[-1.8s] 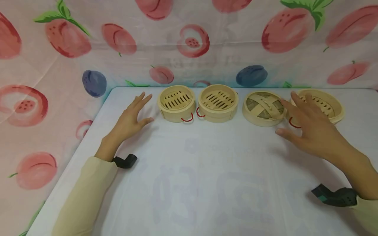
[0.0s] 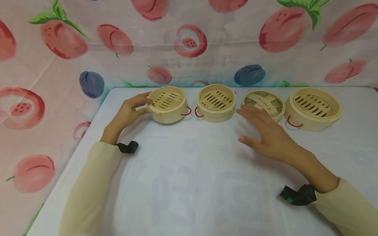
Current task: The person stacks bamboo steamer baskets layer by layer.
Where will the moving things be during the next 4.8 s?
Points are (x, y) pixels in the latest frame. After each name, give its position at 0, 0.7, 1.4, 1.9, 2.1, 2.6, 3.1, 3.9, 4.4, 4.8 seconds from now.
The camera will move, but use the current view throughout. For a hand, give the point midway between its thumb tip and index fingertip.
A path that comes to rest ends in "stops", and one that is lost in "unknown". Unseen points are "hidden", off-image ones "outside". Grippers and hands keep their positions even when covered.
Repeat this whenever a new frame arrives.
bamboo steamer basket with red handles: (168, 104) (175, 98) (205, 114) (219, 124) (224, 128) (231, 136) (230, 138) stops
left hand: (153, 108) (158, 109) (186, 125) (202, 138) (207, 141) (211, 145) (212, 148) (214, 150) (214, 147) (207, 119)
right hand: (238, 125) (230, 115) (225, 120) (238, 136) (244, 141) (251, 146) (249, 146) (249, 141) stops

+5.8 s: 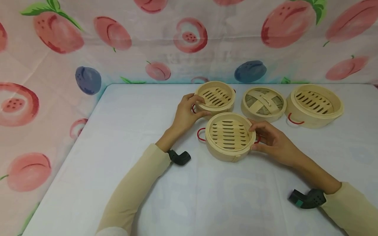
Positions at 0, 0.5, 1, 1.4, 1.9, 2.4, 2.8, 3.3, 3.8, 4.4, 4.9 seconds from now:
bamboo steamer basket with red handles: (230, 136) (230, 135) (231, 133) (231, 133) (234, 148) stops
bamboo steamer basket with red handles: (216, 98) (212, 99) (206, 90) (209, 86) (218, 91) (223, 99) (231, 106) (240, 112) (240, 114) (238, 121) (241, 121)
left hand: (208, 109) (205, 107) (199, 99) (200, 98) (208, 103) (212, 111) (219, 119) (227, 128) (228, 131) (227, 135) (229, 136)
right hand: (252, 139) (252, 139) (252, 137) (252, 135) (253, 131) (262, 123) (265, 109) (259, 107) (258, 109) (257, 113) (257, 114)

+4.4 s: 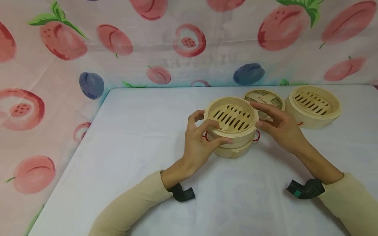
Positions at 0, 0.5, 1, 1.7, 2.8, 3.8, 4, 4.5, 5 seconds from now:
left hand: (226, 136) (228, 137) (227, 138) (222, 136) (225, 137) (222, 136) (221, 135) (220, 134) (217, 131)
right hand: (254, 114) (255, 116) (256, 116) (258, 116) (257, 125) stops

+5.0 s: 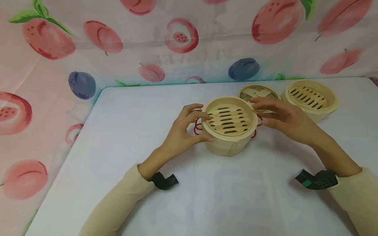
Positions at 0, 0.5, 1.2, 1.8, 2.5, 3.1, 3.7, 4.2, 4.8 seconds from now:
bamboo steamer basket with red handles: (309, 99) (309, 99) (309, 99) (309, 101) (309, 100) (309, 100) (315, 99) (316, 99) (314, 92)
right hand: (259, 116) (295, 93) (338, 87) (330, 102) (326, 104) (332, 104) (331, 107) (332, 103) (335, 97)

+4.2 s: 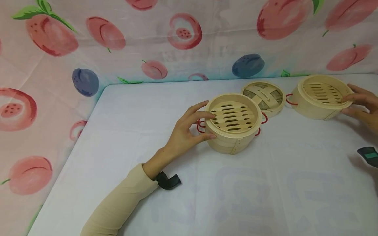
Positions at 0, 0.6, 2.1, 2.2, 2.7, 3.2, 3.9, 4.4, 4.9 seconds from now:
bamboo steamer basket with red handles: (322, 96) (322, 88) (286, 81) (283, 83) (273, 86) (264, 89) (253, 95) (245, 100) (243, 100)
left hand: (215, 128) (215, 127) (215, 128) (215, 128) (215, 128) (215, 127) (212, 120) stops
right hand: (339, 101) (342, 94) (313, 88) (309, 90) (297, 96) (288, 99) (277, 104) (271, 106) (267, 104)

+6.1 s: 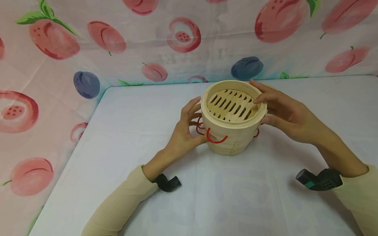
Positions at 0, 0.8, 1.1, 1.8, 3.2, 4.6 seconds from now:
left hand: (208, 120) (213, 125) (214, 123) (212, 119) (209, 126) (210, 116)
right hand: (258, 114) (261, 111) (265, 95) (264, 96) (266, 103) (263, 111)

